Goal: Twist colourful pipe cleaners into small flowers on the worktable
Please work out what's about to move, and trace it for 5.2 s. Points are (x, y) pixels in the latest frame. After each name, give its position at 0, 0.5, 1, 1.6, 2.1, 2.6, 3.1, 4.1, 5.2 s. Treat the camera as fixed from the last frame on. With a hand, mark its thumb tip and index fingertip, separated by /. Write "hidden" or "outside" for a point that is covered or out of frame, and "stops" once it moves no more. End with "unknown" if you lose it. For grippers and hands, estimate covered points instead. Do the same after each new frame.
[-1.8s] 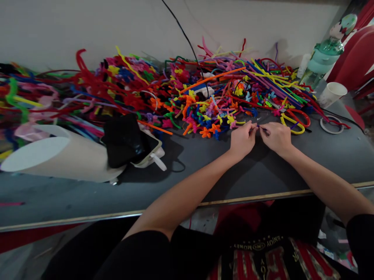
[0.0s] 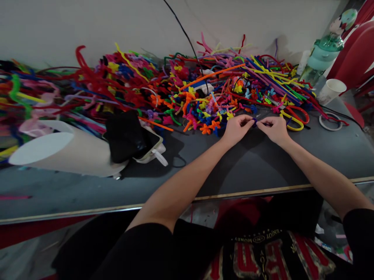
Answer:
right hand: (258, 123)/(257, 126) (257, 125)/(256, 127) (262, 118)/(261, 121) (264, 117)/(260, 116) (261, 119)/(259, 121) (259, 122)/(255, 123) (257, 127)/(259, 129) stops

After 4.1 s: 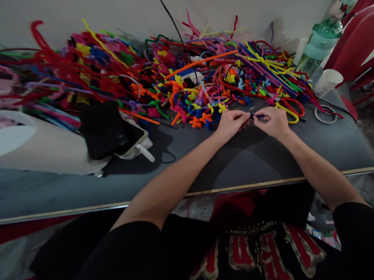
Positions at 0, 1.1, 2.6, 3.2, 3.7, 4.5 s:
purple pipe cleaner flower: (252, 116) (250, 118) (253, 116) (250, 113) (249, 118) (249, 123)
left hand: (249, 112)/(250, 120) (251, 113)/(247, 118) (251, 120)/(252, 120) (248, 112)/(248, 113) (243, 115)/(249, 115) (244, 120)/(244, 127)
right hand: (254, 118)/(252, 118) (252, 118)/(253, 120) (251, 112)/(251, 112) (252, 112)/(249, 114) (248, 118)/(250, 121) (250, 125)/(247, 123)

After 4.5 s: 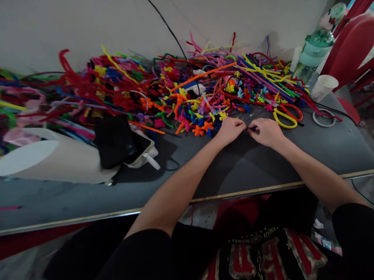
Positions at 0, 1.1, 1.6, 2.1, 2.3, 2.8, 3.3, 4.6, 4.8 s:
purple pipe cleaner flower: (249, 128) (248, 125) (250, 120) (257, 130) (254, 125) (251, 122) (251, 121) (255, 128) (255, 126)
left hand: (244, 126)/(245, 133) (246, 122)/(248, 123) (246, 120)/(246, 122) (255, 130)/(253, 132) (252, 125)/(251, 126) (249, 120)/(248, 122) (249, 121)/(248, 127) (250, 127)/(250, 130) (249, 126)/(249, 132)
right hand: (250, 130)/(248, 129) (250, 125)/(247, 124) (259, 118)/(253, 116) (250, 123)/(250, 124) (252, 123)/(250, 124) (254, 124)/(249, 125) (252, 125)/(251, 126) (255, 131)/(256, 131) (254, 129)/(255, 129)

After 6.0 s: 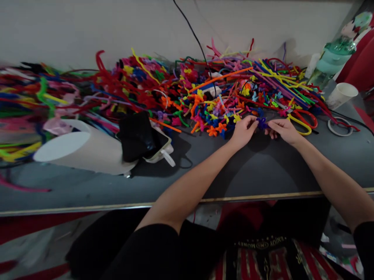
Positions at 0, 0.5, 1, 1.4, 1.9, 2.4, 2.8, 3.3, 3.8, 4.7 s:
left hand: (258, 123)/(258, 125) (262, 129)/(262, 120) (260, 126)/(261, 125) (258, 124)/(259, 125) (262, 126)/(261, 128) (263, 128)/(263, 130) (264, 130)/(264, 130) (264, 127)/(261, 126) (263, 126)/(261, 126) (272, 135)/(265, 126)
right hand: (267, 123)/(265, 132) (264, 127)/(266, 127) (262, 129)/(263, 129) (261, 129)/(260, 129) (266, 125)/(267, 127) (264, 128)/(270, 132) (264, 128)/(268, 133) (261, 131)/(263, 133) (262, 130)/(262, 132) (267, 126)/(274, 131)

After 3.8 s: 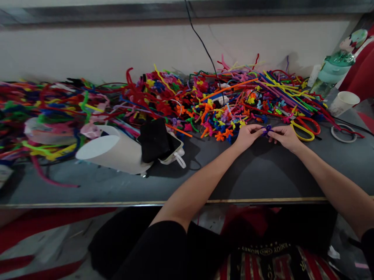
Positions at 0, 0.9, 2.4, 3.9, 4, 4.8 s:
left hand: (267, 130)/(265, 130) (275, 138)/(268, 130) (269, 133)/(270, 137) (268, 134)/(267, 143) (266, 132)/(267, 139) (265, 127)/(266, 130)
right hand: (266, 134)/(266, 136) (270, 130)/(278, 135) (272, 128)/(273, 131) (269, 129)/(269, 132) (269, 129)/(266, 129) (268, 132)/(269, 131)

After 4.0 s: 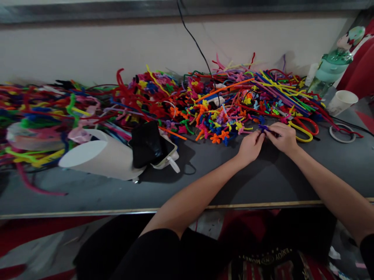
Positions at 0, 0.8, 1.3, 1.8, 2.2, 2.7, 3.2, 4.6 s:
left hand: (263, 134)/(265, 140) (262, 128)/(263, 131) (260, 131)/(263, 135) (257, 133)/(262, 138) (256, 131)/(259, 138) (257, 132)/(262, 136) (258, 133)/(262, 136) (261, 131)/(263, 136)
right hand: (266, 131)/(264, 130) (265, 133)/(266, 132) (262, 134)/(267, 134) (263, 134)/(269, 136) (264, 134)/(268, 135) (266, 133)/(268, 136) (266, 136)/(270, 141) (267, 131)/(266, 130)

